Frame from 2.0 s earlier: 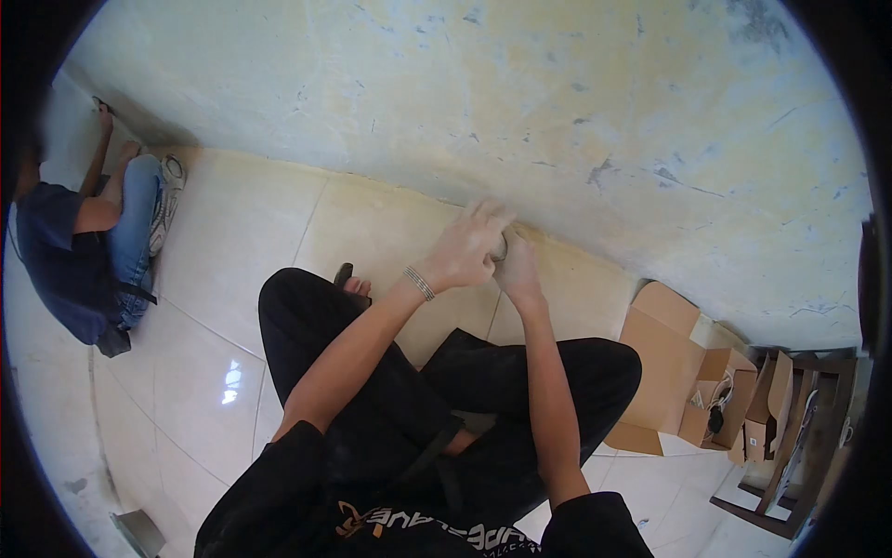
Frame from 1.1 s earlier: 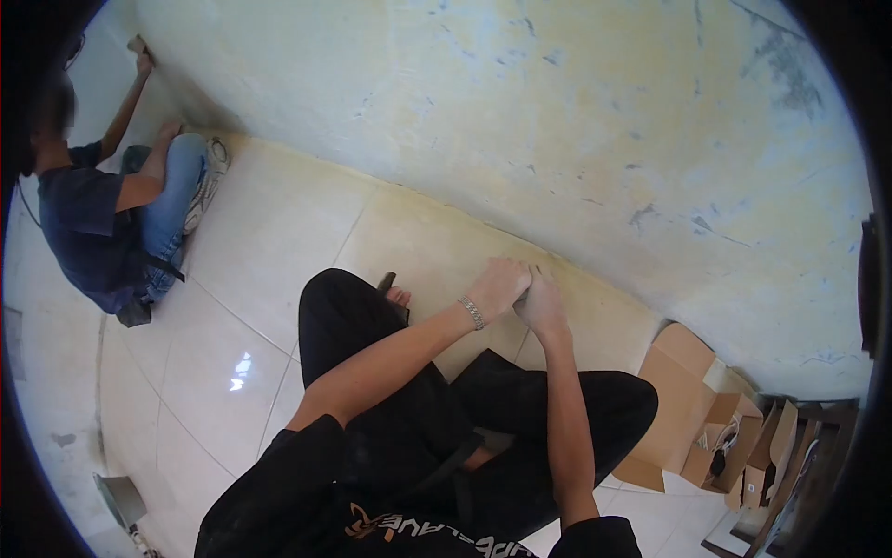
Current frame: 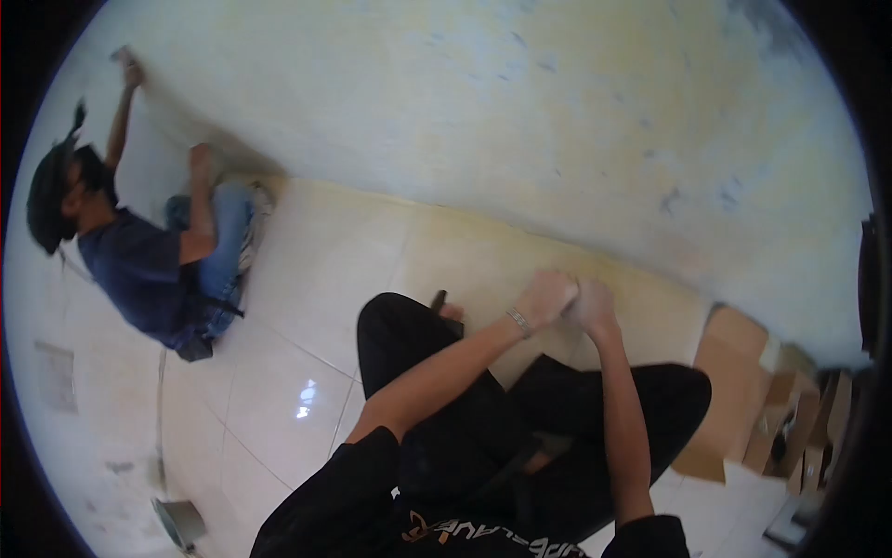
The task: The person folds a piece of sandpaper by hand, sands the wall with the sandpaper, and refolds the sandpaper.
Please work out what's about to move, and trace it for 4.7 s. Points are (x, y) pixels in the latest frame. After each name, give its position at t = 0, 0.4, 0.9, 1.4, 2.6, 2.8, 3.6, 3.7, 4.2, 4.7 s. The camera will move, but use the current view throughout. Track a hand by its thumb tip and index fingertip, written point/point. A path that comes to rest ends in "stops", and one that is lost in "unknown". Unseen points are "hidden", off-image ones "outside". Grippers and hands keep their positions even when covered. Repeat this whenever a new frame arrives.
piece of sandpaper, maroon with cream backing: (573, 300) (564, 296) (562, 294) (561, 294) (577, 265) (592, 256) (629, 257) (625, 258) (617, 261) (606, 267)
left hand: (564, 296)/(561, 296) (554, 294)/(553, 291) (550, 297)/(548, 290) (549, 292)/(548, 288) (569, 258)/(578, 224) (570, 287)/(583, 243) (555, 292)/(548, 278) (582, 291)/(566, 277) (610, 281)/(596, 292) (588, 273)/(588, 274)
right hand: (564, 300)/(572, 294) (564, 302)/(571, 296) (566, 304)/(572, 300) (565, 302)/(571, 297) (573, 275)/(579, 268) (577, 263)/(581, 258) (612, 244)/(620, 244) (609, 245)/(618, 244) (594, 246)/(603, 248) (586, 256)/(594, 265)

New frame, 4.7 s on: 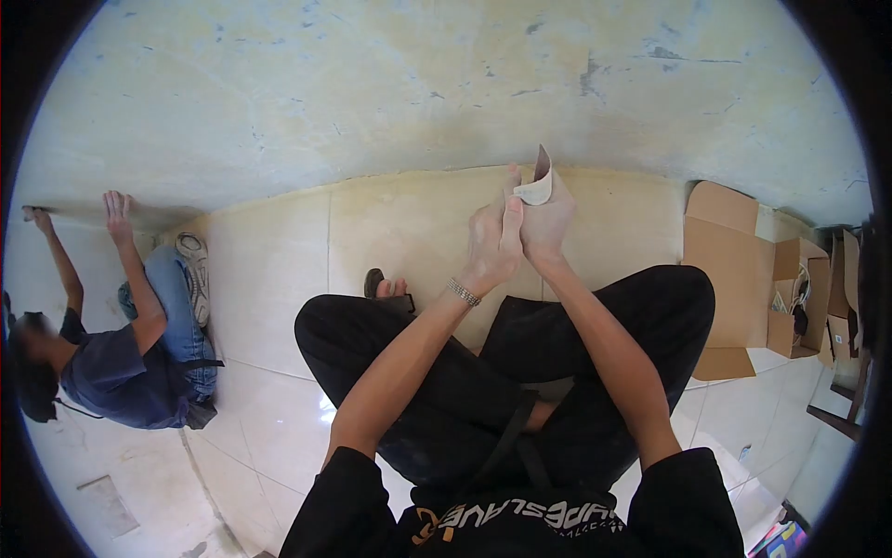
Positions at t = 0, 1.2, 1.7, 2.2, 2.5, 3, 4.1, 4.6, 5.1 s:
piece of sandpaper, maroon with cream backing: (538, 181) (558, 167) (551, 161) (533, 157) (522, 162) (525, 163) (511, 173) (506, 195) (515, 200)
left hand: (514, 198)/(520, 197) (522, 192)/(520, 210) (531, 198)/(521, 214) (527, 183)/(509, 199) (549, 225)/(510, 220) (545, 216)/(520, 219) (476, 157)/(464, 159) (515, 206)/(495, 167) (517, 210)/(510, 177)
right hand: (509, 177)/(523, 184) (521, 165)/(532, 183) (512, 164)/(518, 180) (509, 161)/(512, 187) (504, 170)/(497, 184) (508, 170)/(501, 184) (488, 187)/(490, 196) (484, 235)/(484, 216) (505, 234)/(513, 198)

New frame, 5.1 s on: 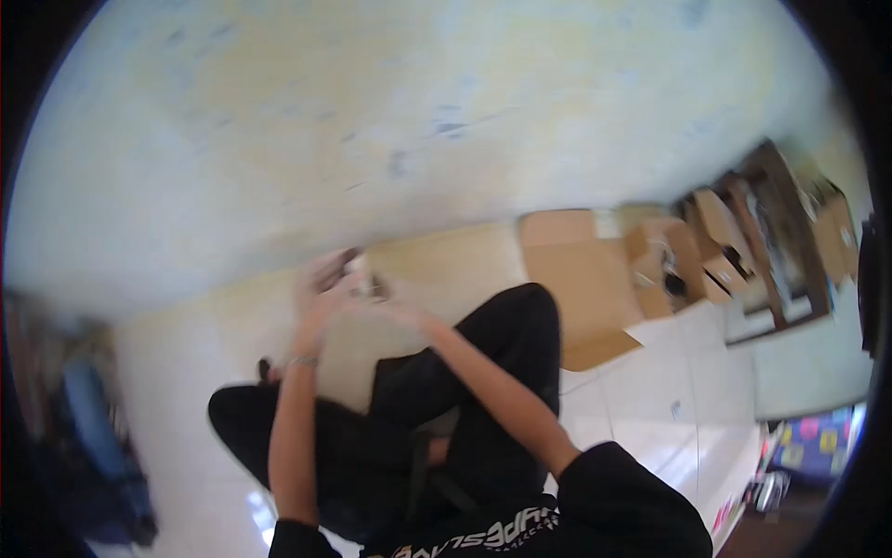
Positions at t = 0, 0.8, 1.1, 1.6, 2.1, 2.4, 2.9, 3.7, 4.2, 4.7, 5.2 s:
piece of sandpaper, maroon with cream backing: (357, 272) (362, 275) (356, 277) (361, 277) (345, 303) (355, 309) (354, 316) (356, 315) (357, 316) (363, 315) (349, 278)
left hand: (357, 277)/(349, 254) (356, 272)/(347, 255) (351, 275)/(338, 259) (377, 279)/(366, 267) (362, 313)/(357, 275) (360, 311)/(352, 303) (352, 313)/(346, 310) (358, 319)/(355, 314) (360, 318)/(354, 317) (356, 322)/(352, 317) (343, 291)/(329, 283)
right hand: (354, 299)/(359, 273) (351, 307)/(359, 292) (347, 318)/(359, 298) (341, 321)/(351, 298) (358, 311)/(361, 305) (364, 324)/(365, 316) (367, 329)/(367, 320) (368, 328)/(369, 319) (368, 325)/(369, 316) (371, 327)/(373, 318) (375, 280)/(386, 263)

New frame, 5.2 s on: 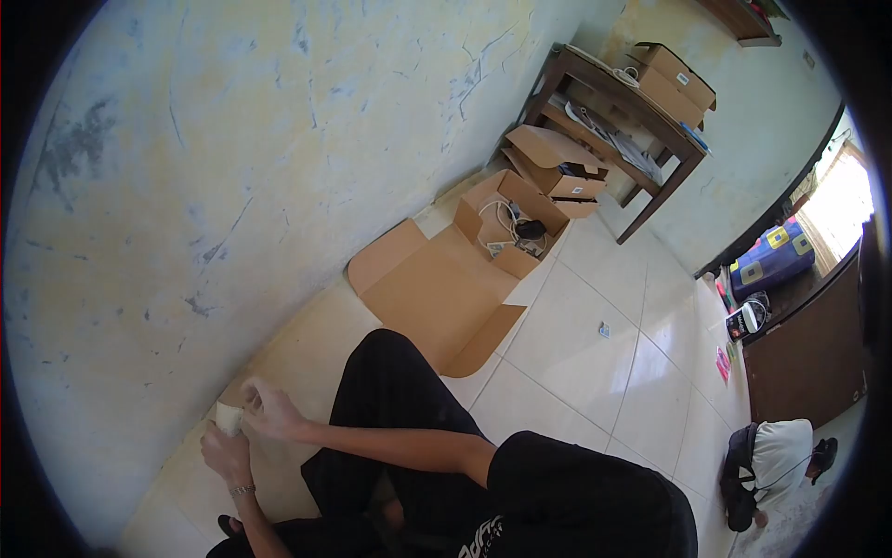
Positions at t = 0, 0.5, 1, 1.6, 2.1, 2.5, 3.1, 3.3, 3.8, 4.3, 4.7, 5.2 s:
piece of sandpaper, maroon with cream backing: (229, 418) (239, 405) (239, 411) (237, 413) (258, 440) (257, 438) (274, 433) stops
left hand: (233, 431)/(220, 430) (259, 417)/(228, 405) (228, 413)/(227, 412) (242, 420)/(206, 401) (273, 456)/(244, 441) (258, 449)/(243, 441) (264, 439)/(255, 432) (271, 442)/(261, 433) (261, 437)/(256, 430) (266, 441)/(261, 443) (269, 443)/(266, 445) (273, 449)/(267, 447)
right hand: (246, 410)/(246, 390) (248, 388)/(247, 392) (240, 388)/(246, 376) (260, 418)/(246, 394) (263, 429)/(247, 424) (266, 433)/(250, 425) (282, 437)/(274, 424) (278, 431)/(275, 426) (277, 434)/(274, 425) (279, 437)/(276, 430) (282, 438)/(279, 431) (284, 442)/(282, 431)

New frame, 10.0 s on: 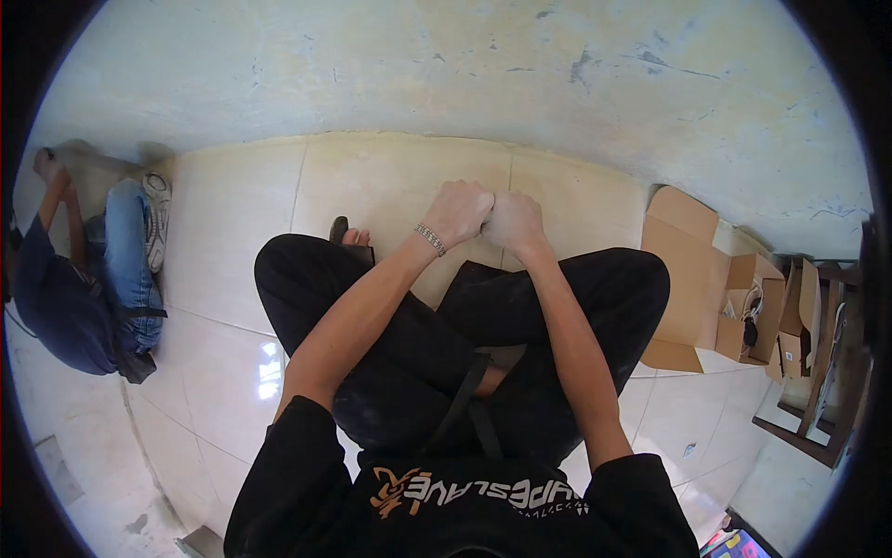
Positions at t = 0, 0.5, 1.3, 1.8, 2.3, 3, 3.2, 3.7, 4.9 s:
left hand: (473, 215)/(470, 211) (473, 213)/(469, 211) (474, 212)/(471, 211) (477, 210)/(472, 210) (477, 210)/(470, 210) (484, 200)/(478, 197) stops
right hand: (489, 222)/(496, 216) (484, 224)/(496, 215) (483, 225)/(494, 215) (484, 225)/(498, 216) (490, 221)/(498, 214) (489, 209)/(500, 202) stops

